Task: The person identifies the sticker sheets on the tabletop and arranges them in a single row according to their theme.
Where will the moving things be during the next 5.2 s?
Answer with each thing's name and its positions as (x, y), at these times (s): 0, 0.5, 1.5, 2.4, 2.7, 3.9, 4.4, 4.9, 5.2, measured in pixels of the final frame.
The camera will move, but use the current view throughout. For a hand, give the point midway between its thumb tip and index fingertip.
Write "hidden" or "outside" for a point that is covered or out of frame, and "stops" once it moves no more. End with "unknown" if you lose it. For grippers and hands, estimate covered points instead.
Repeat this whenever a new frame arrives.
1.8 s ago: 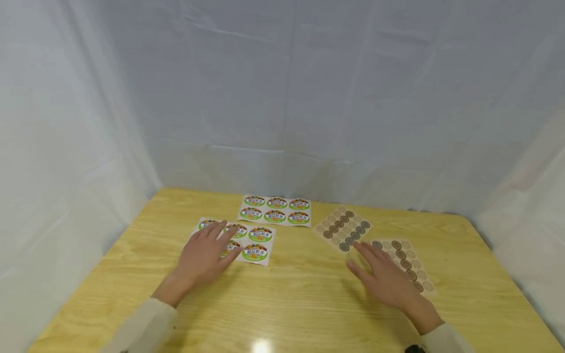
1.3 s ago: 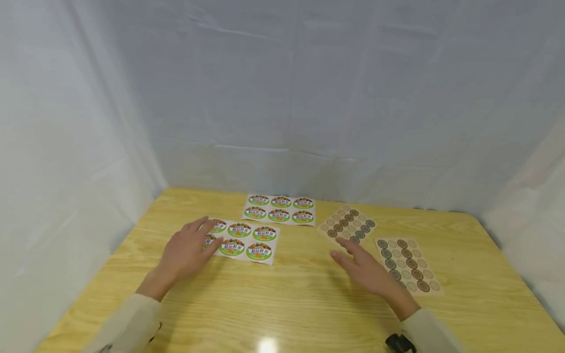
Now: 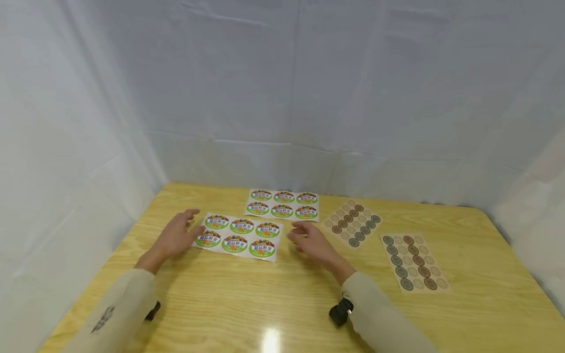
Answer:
white sheet of colorful oval fruit stickers: (237, 236) (237, 236) (237, 236) (237, 236) (237, 236) (220, 240) (201, 255) (188, 264) (185, 266)
left hand: (198, 217) (203, 216) (208, 217) (208, 218) (208, 218) (187, 217) (170, 230) (160, 241) (158, 243)
right hand: (283, 226) (273, 226) (267, 229) (266, 231) (265, 232) (252, 227) (233, 240) (221, 252) (221, 254)

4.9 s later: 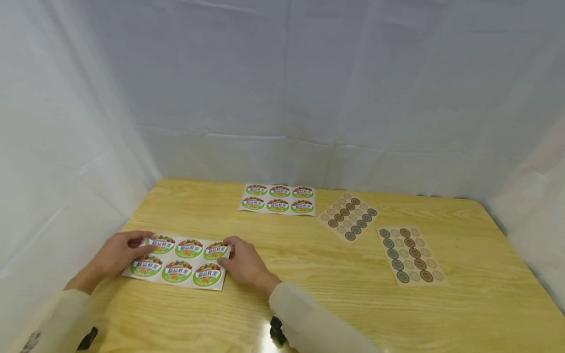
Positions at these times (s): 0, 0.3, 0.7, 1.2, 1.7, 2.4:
left hand: (153, 238) (151, 240) (150, 242) (149, 241) (151, 240) (143, 232)

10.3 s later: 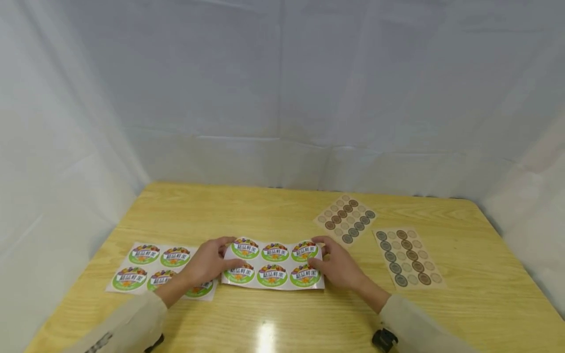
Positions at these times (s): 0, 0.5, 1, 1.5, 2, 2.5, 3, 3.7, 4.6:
left hand: (236, 246) (235, 248) (234, 256) (231, 257) (231, 260) (230, 261) (229, 264) (230, 254) (248, 222)
right hand: (303, 246) (302, 248) (301, 254) (297, 259) (296, 261) (296, 262) (296, 262) (306, 252) (327, 217)

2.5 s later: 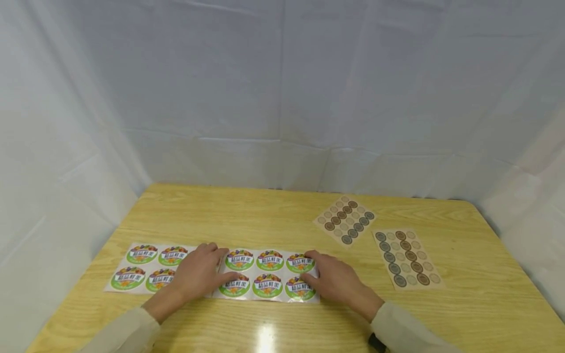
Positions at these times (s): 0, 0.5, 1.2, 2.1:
left hand: (229, 261) (228, 264) (229, 254) (248, 222)
right hand: (295, 263) (295, 263) (305, 252) (326, 217)

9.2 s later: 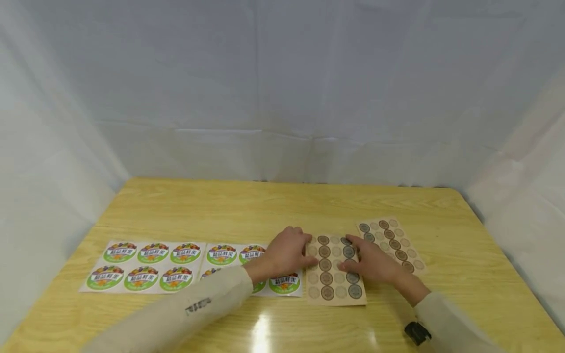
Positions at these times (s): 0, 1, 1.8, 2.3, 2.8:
left hand: (307, 249) (307, 254) (307, 262) (310, 257) (326, 235)
right hand: (334, 245) (331, 250) (329, 251) (333, 250) (363, 231)

